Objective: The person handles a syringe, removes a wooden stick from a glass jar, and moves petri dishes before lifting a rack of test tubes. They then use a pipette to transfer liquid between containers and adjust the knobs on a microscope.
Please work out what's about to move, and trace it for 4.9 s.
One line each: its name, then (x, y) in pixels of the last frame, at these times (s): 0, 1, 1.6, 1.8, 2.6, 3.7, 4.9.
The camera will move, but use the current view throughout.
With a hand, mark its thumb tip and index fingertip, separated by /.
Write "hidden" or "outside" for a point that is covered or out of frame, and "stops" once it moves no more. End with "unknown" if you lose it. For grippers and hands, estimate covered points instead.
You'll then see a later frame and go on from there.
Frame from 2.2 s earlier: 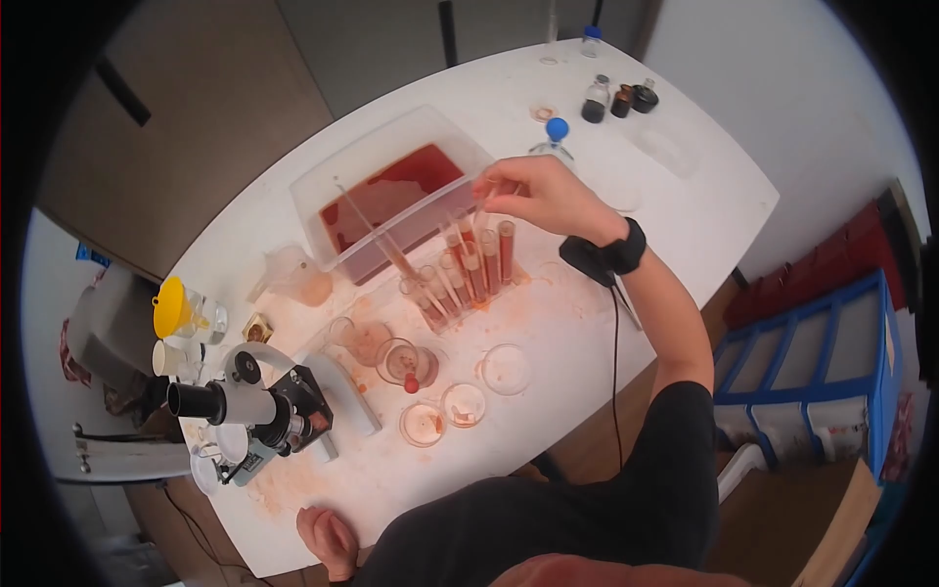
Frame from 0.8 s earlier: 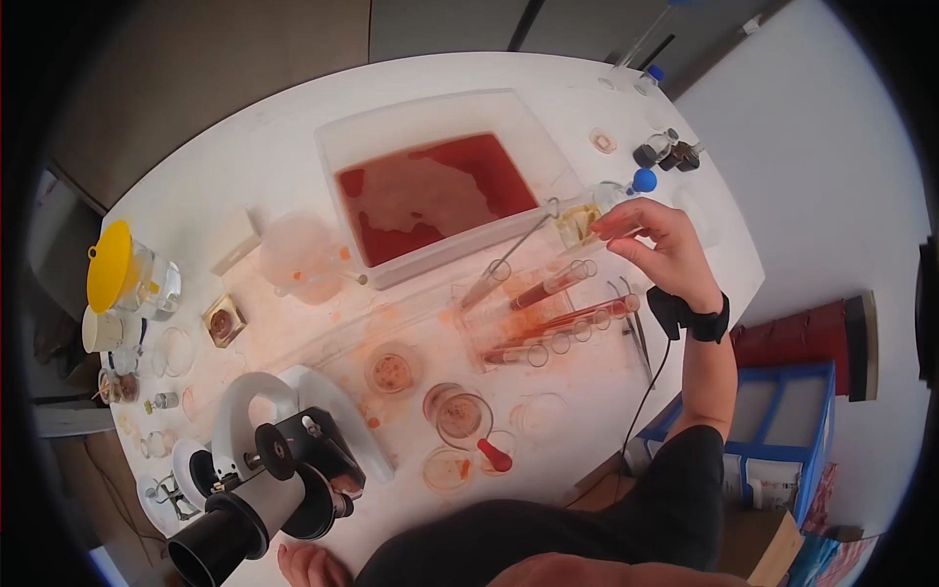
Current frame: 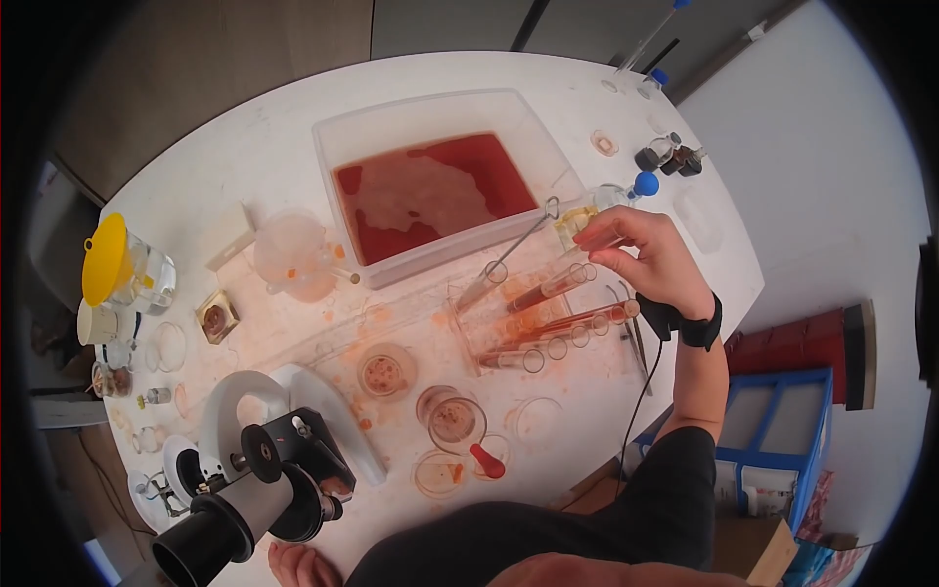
empty glass test tube: (566, 263) (575, 256) (597, 266) (590, 274) (588, 272) (520, 310) (503, 331)
right hand: (591, 257)/(588, 237) (603, 248)/(594, 225) (619, 268)/(614, 243) (613, 282)/(607, 257) (639, 271)/(638, 230) (552, 333)/(532, 303) (546, 343)/(527, 315)

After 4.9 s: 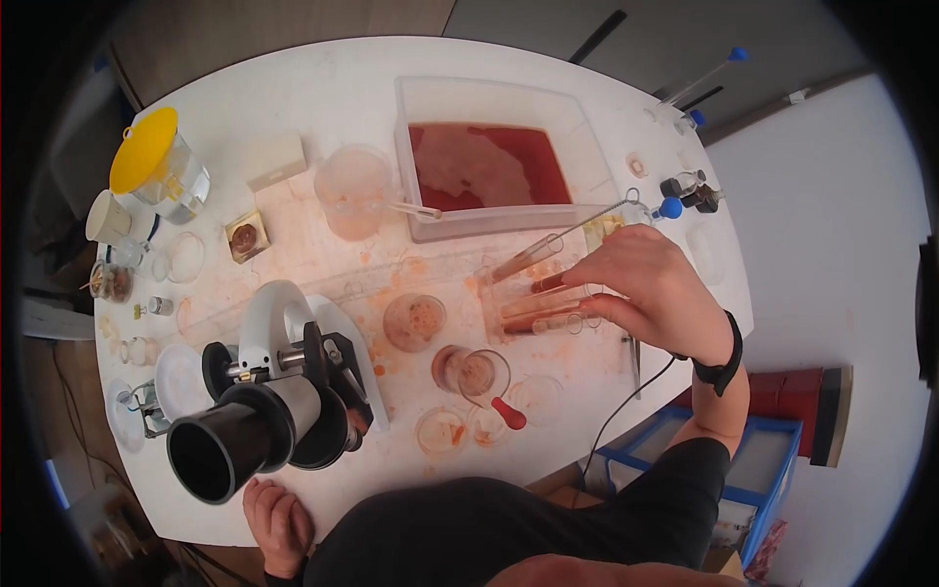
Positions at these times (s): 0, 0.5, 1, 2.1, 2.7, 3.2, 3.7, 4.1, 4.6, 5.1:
empty glass test tube: (555, 292) (555, 314) (547, 313) (549, 282) (553, 282) (557, 281) (554, 274) (575, 243) (724, 270) (650, 468)
left hand: (287, 504)/(288, 500) (289, 508)/(290, 507) (291, 518)/(290, 518) (294, 523)/(291, 524) unknown
right hand: (588, 310)/(579, 282) (591, 304)/(591, 283) (599, 296)/(602, 274) (593, 250)/(619, 249) (596, 261)/(610, 249) (599, 261)/(608, 243) (593, 248)/(608, 242) (610, 230)/(613, 214) (773, 286)/(773, 272) (683, 461)/(696, 445)

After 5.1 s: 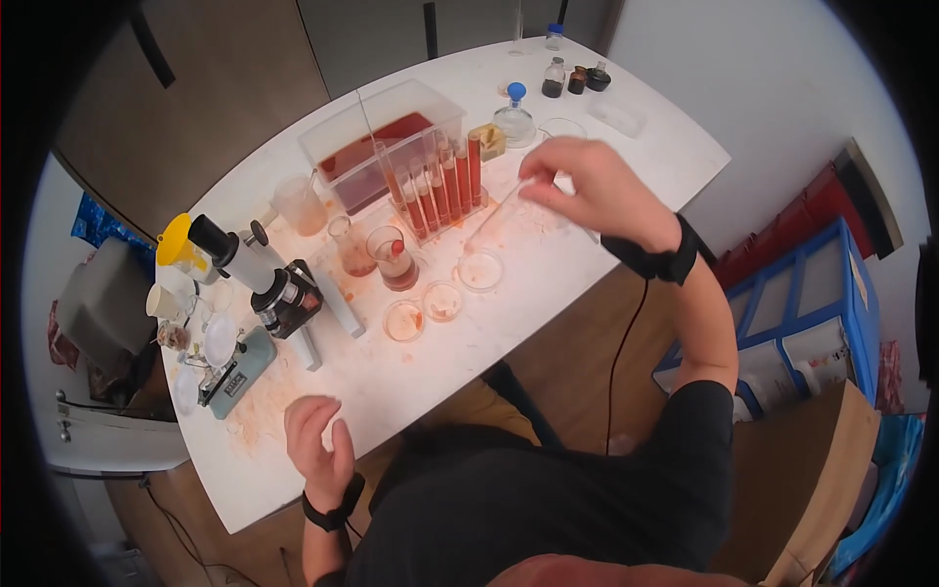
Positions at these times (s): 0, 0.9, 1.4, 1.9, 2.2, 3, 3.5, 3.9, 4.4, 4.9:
empty glass test tube: (499, 216) (320, 408) (284, 452) (296, 434) (303, 431) (336, 415) (425, 378) (538, 165) (503, 173) (488, 172)
clear rack of test tubes with red liquid: (439, 200) (439, 200) (440, 197) (439, 198) (440, 200) (464, 188) stops
left hand: (339, 420)/(333, 400) (333, 415)/(324, 397) (286, 453)/(275, 440) (300, 436)/(290, 422) (309, 430)/(298, 419) (344, 419)/(333, 405) (432, 390)/(434, 359) (337, 409)/(330, 388) (302, 449)/(296, 434) (303, 448)/(299, 435)
right hand: (527, 193)/(530, 175) (514, 201)/(508, 173) (494, 206)/(464, 166) (493, 206)/(467, 176) (487, 210)/(462, 171) (485, 228)/(512, 187) (429, 401)/(412, 364) (540, 156)/(543, 158) (516, 140)/(512, 144) (489, 139)/(490, 151)

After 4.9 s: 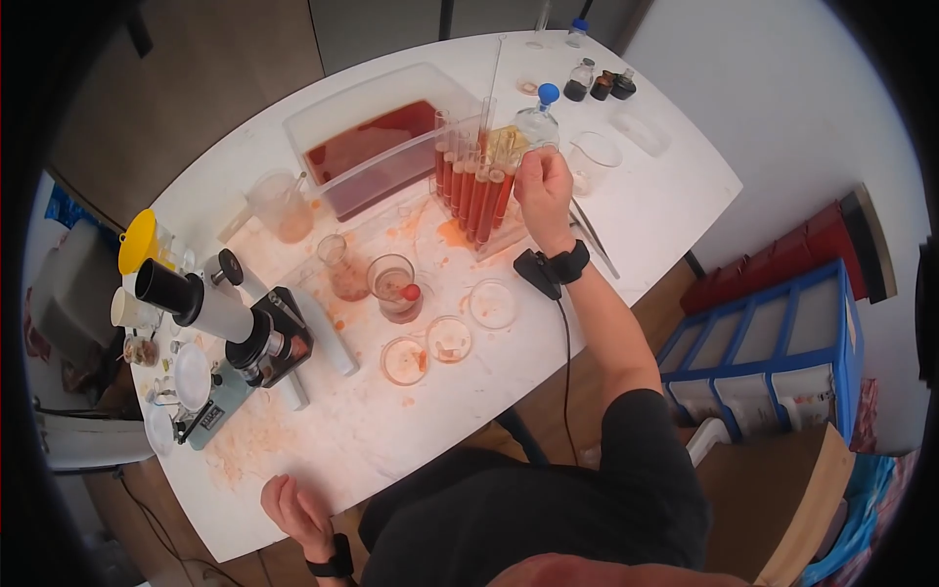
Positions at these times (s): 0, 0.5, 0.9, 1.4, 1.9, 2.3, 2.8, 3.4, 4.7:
empty glass test tube: (518, 194) (518, 191) (522, 197) (521, 206) (519, 192) (511, 190) (508, 192) (514, 212) (504, 221)
clear rack of test tubes with red liquid: (477, 203) (477, 203) (477, 203) (477, 203) (477, 203) (477, 203) (477, 203) (456, 220) (453, 216)
right hand: (526, 155)/(521, 167) (530, 146)/(528, 156) (524, 161)/(521, 161) (530, 187)/(529, 179) (521, 147)/(517, 161) (521, 136)/(514, 167) (512, 144)/(508, 160) (539, 174)/(512, 172) (503, 205)/(510, 192)

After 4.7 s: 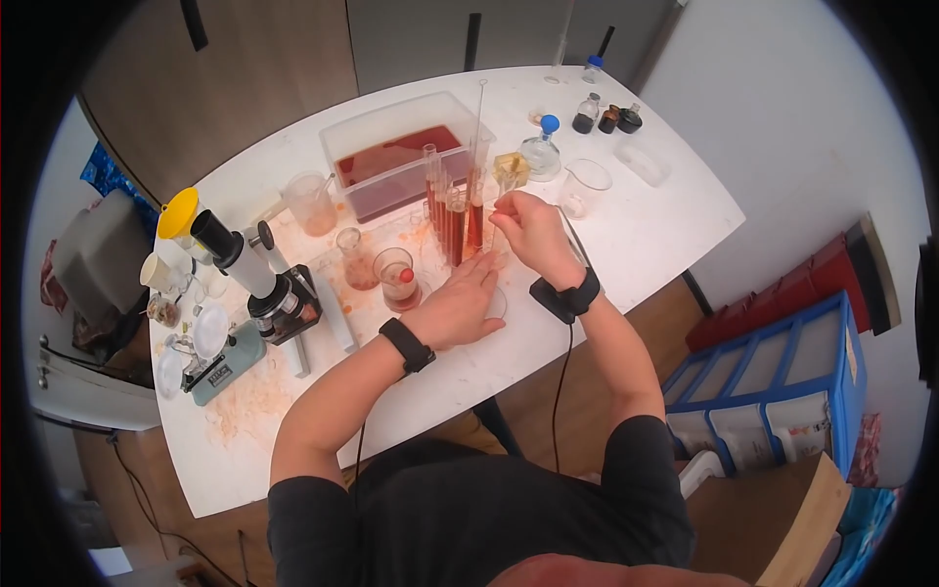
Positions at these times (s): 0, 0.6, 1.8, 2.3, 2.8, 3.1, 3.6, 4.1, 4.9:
empty glass test tube: (494, 229) (493, 228) (488, 217) (488, 211) (488, 216) (491, 220) (492, 218) stops
left hand: (497, 322)/(496, 264) (496, 325)/(494, 269) (496, 326)/(490, 279) (495, 325)/(489, 280) stops

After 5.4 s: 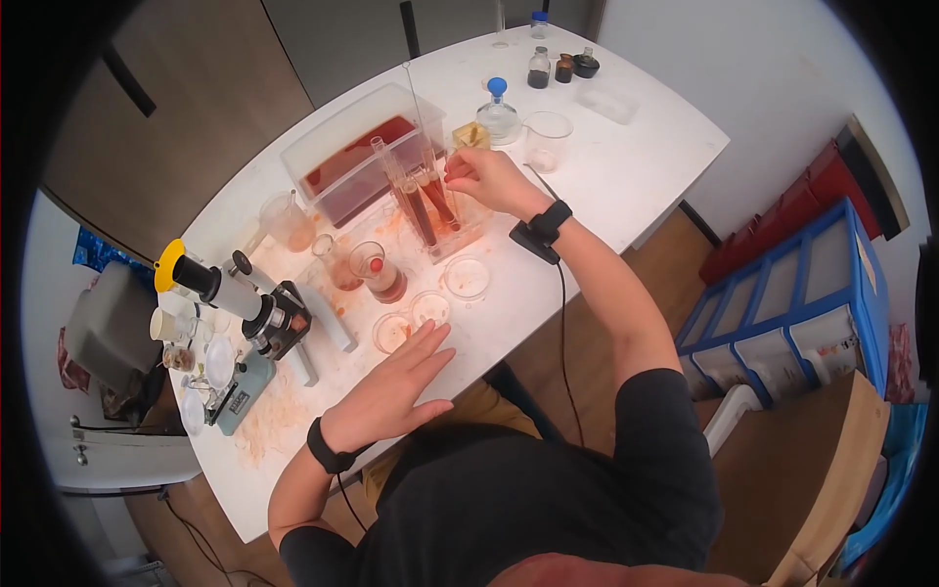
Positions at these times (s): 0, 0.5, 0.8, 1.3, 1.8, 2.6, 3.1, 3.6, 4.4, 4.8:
clear rack of test tubes with red liquid: (431, 211) (431, 211) (431, 211) (428, 208) (417, 204) (452, 197) (458, 196) stops
left hand: (446, 407)/(452, 352) (372, 452)/(359, 407) (349, 457)/(334, 422) (326, 463)/(312, 435) (332, 462)/(319, 434) (342, 461)/(332, 430) (345, 461)/(336, 429) unknown
right hand: (449, 186)/(450, 172) (452, 194)/(457, 181) (453, 198)/(459, 184) (469, 236)/(479, 227) (433, 262)/(434, 262) (495, 223)/(501, 214) (493, 179)/(485, 166) (487, 165)/(486, 162) (494, 168)/(496, 162) (501, 204)/(512, 210)

